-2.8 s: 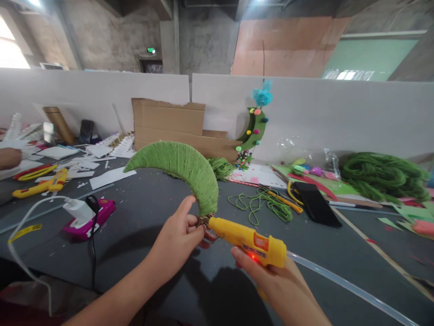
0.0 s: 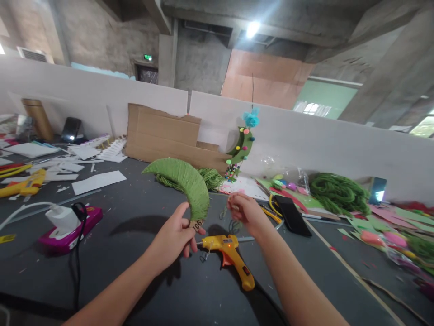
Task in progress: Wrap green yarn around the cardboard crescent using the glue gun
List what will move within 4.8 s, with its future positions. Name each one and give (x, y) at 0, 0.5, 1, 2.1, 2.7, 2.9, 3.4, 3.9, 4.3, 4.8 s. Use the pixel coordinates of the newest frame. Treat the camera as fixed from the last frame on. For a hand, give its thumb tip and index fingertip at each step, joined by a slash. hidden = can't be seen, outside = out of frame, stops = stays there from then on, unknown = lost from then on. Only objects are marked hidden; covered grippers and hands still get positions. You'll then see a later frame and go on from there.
yarn-wrapped cardboard crescent: (187, 177) (201, 187) (204, 193) (208, 186) (207, 188) (204, 189) (209, 185) (216, 190) (214, 185) (214, 181)
loose green yarn strand: (235, 217) (255, 222) (254, 221) (251, 218) (254, 223) stops
left hand: (199, 225)/(197, 207) (217, 237)/(204, 212) (227, 243)/(208, 218) (220, 239)/(216, 217) (215, 235)/(210, 217) (216, 242)/(212, 220) (215, 235)/(212, 219) (215, 235)/(215, 220) (212, 232)/(213, 220) (212, 231)/(216, 219)
right hand: (228, 199)/(223, 201) (221, 230)/(220, 239) (220, 235)/(218, 243) (227, 230)/(228, 242) (226, 249)/(224, 257) (226, 240)/(225, 252) (226, 235)/(227, 238) (229, 246)/(233, 258) (226, 235)/(233, 250) (223, 236)/(222, 243)

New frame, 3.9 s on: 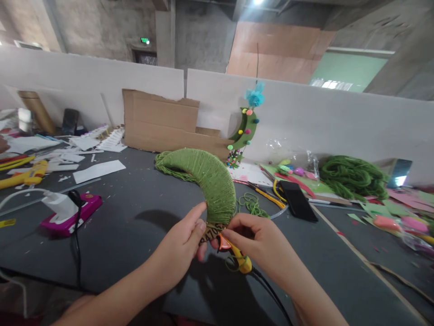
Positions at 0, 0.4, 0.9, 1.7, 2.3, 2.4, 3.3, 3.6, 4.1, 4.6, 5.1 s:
yarn-wrapped cardboard crescent: (211, 173) (209, 169) (208, 164) (215, 163) (216, 161) (217, 160) (210, 166) (197, 158) (197, 165) (191, 148) (185, 153)
yellow hot glue gun: (235, 251) (235, 251) (235, 251) (235, 251) (235, 251) (235, 251) (235, 251) (235, 251) (235, 251) (244, 246) (265, 215)
loose green yarn strand: (250, 205) (249, 205) (249, 205) (251, 203) (251, 202) (251, 202) (251, 205) (232, 218) stops
left hand: (207, 219)/(210, 205) (205, 216)/(209, 205) (204, 215)/(211, 204) (206, 215)/(203, 219) (215, 228)/(220, 224) (218, 228)/(220, 224) (212, 221)/(208, 223) (199, 209)/(196, 210) (197, 210)/(197, 212) (195, 193)/(193, 194) (188, 196)/(184, 196)
right hand: (223, 230)/(227, 242) (221, 220)/(228, 234) (217, 220)/(217, 227) (225, 219)/(228, 229) (225, 218)/(226, 226) (224, 218)/(225, 226) (222, 220)/(224, 230) (227, 213)/(220, 211) (241, 205)/(242, 188) (242, 252)/(238, 246) (251, 223)/(243, 224)

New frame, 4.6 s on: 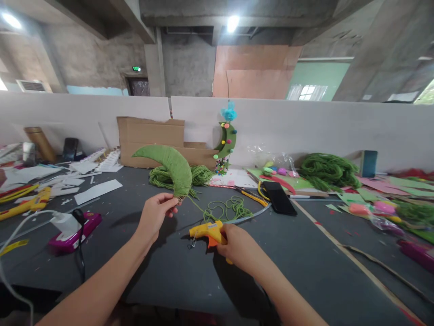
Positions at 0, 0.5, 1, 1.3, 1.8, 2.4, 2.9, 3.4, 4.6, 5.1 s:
yellow hot glue gun: (214, 234) (219, 205) (213, 198) (216, 198) (212, 204) (203, 212) (204, 214) (203, 215) (209, 215) (217, 208)
left hand: (180, 199)/(178, 200) (175, 202)/(173, 203) (177, 205)/(174, 206) (178, 206)/(176, 207) (177, 206)/(176, 207) (182, 209)/(180, 210) (183, 210)/(181, 211) (183, 210)/(181, 210) (182, 208)/(181, 210) (175, 204)/(174, 206)
right hand: (224, 246)/(221, 242) (227, 218)/(220, 221) (212, 215)/(210, 210) (214, 215)/(212, 211) (209, 218)/(210, 215) (203, 220)/(206, 233) (201, 222)/(206, 236) (199, 224)/(208, 238) (202, 220)/(212, 236) (213, 218)/(215, 228)

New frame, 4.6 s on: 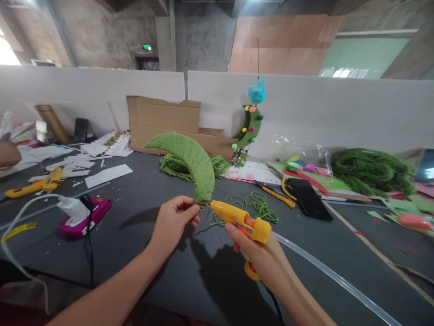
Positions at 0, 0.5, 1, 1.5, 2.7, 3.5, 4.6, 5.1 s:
yarn-wrapped cardboard crescent: (194, 156) (189, 156) (159, 147) (170, 148) (215, 163) (213, 165) (211, 171) (209, 168)
yellow hot glue gun: (246, 224) (256, 214) (233, 229) (233, 233) (248, 249) stops
loose green yarn strand: (256, 206) (256, 206) (256, 206) (256, 206) (264, 201) stops
left hand: (201, 205)/(199, 207) (193, 199)/(190, 201) (170, 185)/(167, 184) (180, 189)/(178, 189) (215, 221)/(213, 222) (217, 224)/(215, 226) (217, 223)/(211, 226) (215, 222)/(207, 225)
right hand: (228, 224)/(239, 244) (240, 222)/(243, 235) (228, 237)/(233, 248) (234, 225)/(249, 244) (220, 224)/(230, 218) (226, 217)/(223, 221) (226, 223)/(224, 217) (246, 209)/(252, 222)

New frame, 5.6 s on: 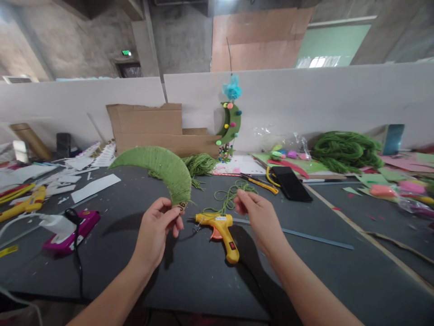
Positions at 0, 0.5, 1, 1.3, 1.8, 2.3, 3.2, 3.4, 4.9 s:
yarn-wrapped cardboard crescent: (169, 166) (188, 169) (190, 171) (192, 174) (196, 175) (190, 175) (194, 178) (192, 182) (143, 203)
left hand: (182, 208)/(176, 210) (197, 219)/(192, 223) (198, 221)/(193, 223) (200, 222)/(195, 223) (201, 220)/(202, 219) (198, 218)/(200, 220) (200, 220)/(205, 220) (197, 220)/(201, 221) (191, 221)/(186, 200)
right hand: (233, 196)/(235, 199) (205, 217)/(206, 212) (210, 216)/(210, 220) (213, 211)/(214, 217) (213, 208)/(215, 215) (212, 210)/(209, 212) (212, 212)/(212, 217) (211, 216)/(210, 222) (209, 224)/(205, 229)

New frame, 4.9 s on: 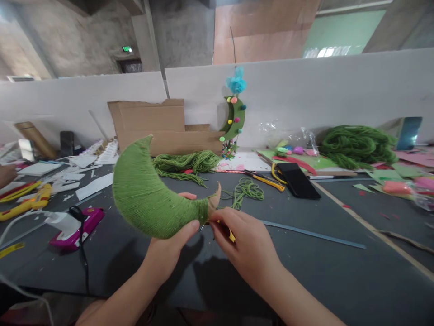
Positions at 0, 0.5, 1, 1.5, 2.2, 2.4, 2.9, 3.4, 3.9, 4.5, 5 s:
yarn-wrapped cardboard crescent: (146, 201) (166, 195) (146, 183) (141, 177) (149, 168) (164, 177) (162, 178) stops
yellow hot glue gun: (231, 235) (231, 235) (231, 235) (223, 225) (247, 204) (261, 196) (239, 201) (237, 211) (232, 210) stops
loose green yarn strand: (247, 192) (246, 191) (230, 187) stops
left hand: (196, 220)/(190, 198) (200, 223)/(200, 209) (185, 201)/(180, 193) (178, 195)/(176, 191) (183, 183)/(182, 179) (191, 195)/(191, 194) (186, 194)/(188, 198) (184, 199)/(187, 202) stops
right hand: (214, 222)/(210, 227) (214, 221)/(212, 224) (205, 228)/(202, 227) (225, 236)/(233, 234) (244, 210)/(239, 213) (248, 205)/(243, 204) (230, 205)/(230, 219) (226, 217)/(234, 236) (222, 216)/(231, 236) (220, 219)/(221, 228) (220, 219)/(232, 236)

